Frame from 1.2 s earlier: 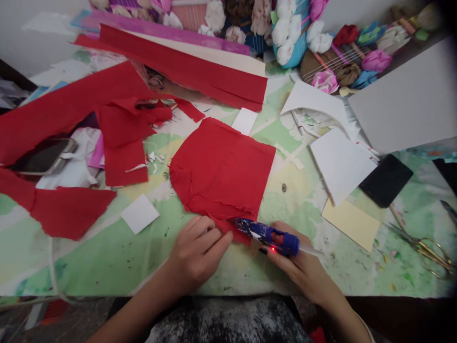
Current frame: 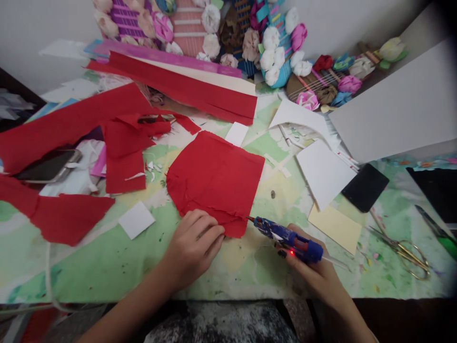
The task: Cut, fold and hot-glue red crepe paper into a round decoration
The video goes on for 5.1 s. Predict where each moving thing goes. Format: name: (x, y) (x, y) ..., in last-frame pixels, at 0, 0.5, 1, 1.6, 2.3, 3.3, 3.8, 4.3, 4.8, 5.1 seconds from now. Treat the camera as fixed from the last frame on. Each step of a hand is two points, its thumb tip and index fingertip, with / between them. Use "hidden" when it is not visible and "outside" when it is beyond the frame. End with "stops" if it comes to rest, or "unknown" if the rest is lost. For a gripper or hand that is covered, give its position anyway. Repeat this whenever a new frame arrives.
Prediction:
blue hot glue gun: (293, 243) (306, 241) (286, 239) (280, 238) (309, 221) (290, 211) stops
red crepe paper fan with white handle: (215, 180) (215, 176) (216, 175) (215, 174) (215, 173) (216, 172) (215, 171) stops
left hand: (220, 233)/(224, 233) (225, 221)/(228, 223) (223, 223)/(226, 227) (223, 225)/(226, 228) (224, 217)/(228, 218) (219, 209)/(222, 213) (209, 227)/(205, 220) (206, 199)/(206, 206) (214, 208)/(207, 191) (215, 205)/(210, 192)
right hand: (283, 250)/(284, 250) (288, 244)/(283, 230) (277, 244)/(282, 248) (273, 243)/(280, 249) (292, 226)/(302, 225) (237, 219)/(238, 209) (230, 206)/(230, 211) (230, 203)/(225, 208) (225, 200)/(222, 202) (223, 199)/(222, 200)

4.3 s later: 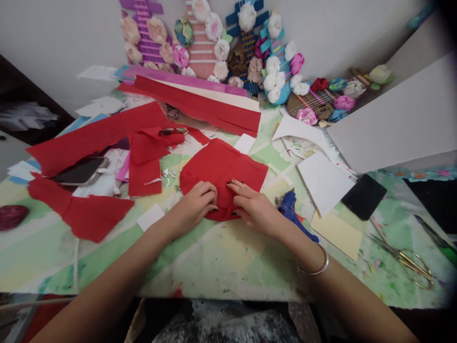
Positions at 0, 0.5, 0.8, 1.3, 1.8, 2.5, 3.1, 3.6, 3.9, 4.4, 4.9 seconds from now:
blue hot glue gun: (291, 212) (291, 212) (291, 212) (291, 212) (291, 214) (297, 217) (283, 232) (276, 229) (275, 229) (274, 228) (274, 233)
left hand: (216, 203)/(216, 209) (222, 212)/(216, 196) (224, 209)/(220, 197) (248, 219)/(247, 200) (247, 213)/(246, 214) (235, 210)/(231, 212) (234, 222)/(236, 225) (233, 222)/(235, 222) (232, 222)/(233, 226) (230, 222)/(233, 226) (229, 228)/(231, 231)
right hand: (237, 208)/(232, 212) (232, 205)/(230, 206) (231, 204)/(230, 204) (280, 199)/(278, 200) (293, 225)/(303, 218) (297, 233)/(298, 220) (276, 241)/(273, 235) (270, 240)/(265, 238) unknown

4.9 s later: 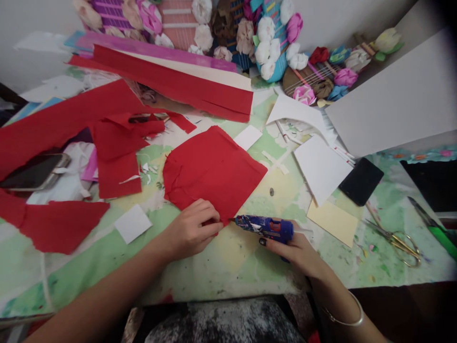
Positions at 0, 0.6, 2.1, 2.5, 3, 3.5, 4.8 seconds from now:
left hand: (220, 227)/(223, 230) (220, 228)/(226, 231) (217, 217)/(220, 221) (217, 214)/(218, 218) (217, 215)/(225, 216) (219, 215)/(221, 218) (219, 214)/(219, 220)
right hand: (266, 241)/(264, 223) (258, 243)/(256, 241) (261, 240)/(255, 227) (263, 240)/(257, 223) (263, 237)/(257, 230) (263, 238)/(257, 233) (259, 238)/(257, 237)

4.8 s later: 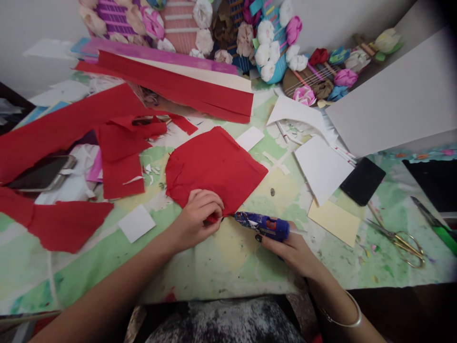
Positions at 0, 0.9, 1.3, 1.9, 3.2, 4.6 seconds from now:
blue hot glue gun: (266, 226) (276, 223) (276, 223) (275, 222) (244, 208) (263, 203)
left hand: (221, 214)/(221, 219) (229, 213)/(227, 208) (224, 212)/(227, 209) (219, 218)/(224, 207) (205, 199)/(201, 205) (208, 189)/(199, 191)
right hand: (260, 237)/(258, 237) (266, 233)/(259, 224) (266, 233)/(257, 222) (265, 233)/(256, 220) (237, 218)/(236, 220) (249, 214)/(249, 218)

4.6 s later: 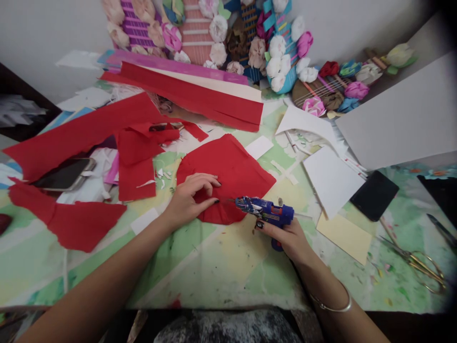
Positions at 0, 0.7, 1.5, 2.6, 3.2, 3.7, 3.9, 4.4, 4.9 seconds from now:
blue hot glue gun: (270, 212) (331, 222) (345, 233) stops
red crepe paper fan with white handle: (225, 176) (225, 178) (224, 181) (248, 136) (266, 138) (270, 134) (272, 134) (282, 132) (283, 131)
left hand: (217, 197)/(209, 198) (220, 199)/(225, 183) (183, 151)/(184, 144) (201, 126)/(227, 132) (217, 164)/(220, 152) (219, 177)/(219, 175) (220, 181)/(217, 178) (218, 189)/(210, 176) (219, 192)/(213, 176)
right hand: (258, 224)/(257, 228) (312, 234)/(322, 231) (347, 239)/(353, 223) (355, 175)/(285, 175) (252, 207)/(247, 194) (256, 207)/(253, 192) (256, 209)/(257, 190) (261, 213)/(263, 192) (261, 209)/(264, 188)

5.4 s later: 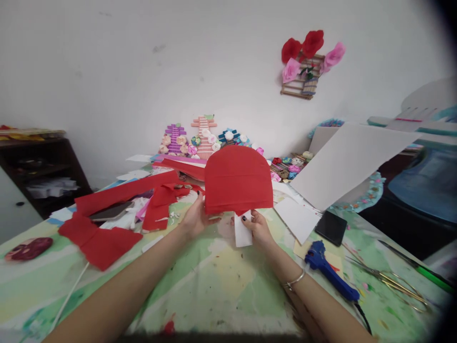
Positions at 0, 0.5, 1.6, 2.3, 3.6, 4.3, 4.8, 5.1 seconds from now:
red crepe paper fan with white handle: (238, 181) (237, 178) (236, 183) (232, 189) (213, 251) (215, 254) stops
left hand: (210, 193)/(221, 201) (215, 207)/(216, 205) (208, 204)/(214, 207) (207, 209)/(212, 208) (243, 264)/(245, 268) (253, 287)/(257, 278) (252, 253)/(256, 258) (247, 233)/(256, 238)
right hand: (240, 217)/(242, 212) (241, 217)/(241, 211) (237, 217)/(237, 214) (236, 217)/(236, 216) (275, 339)/outside (405, 291)/(391, 285) (262, 247)/(263, 251) (254, 241)/(261, 256)

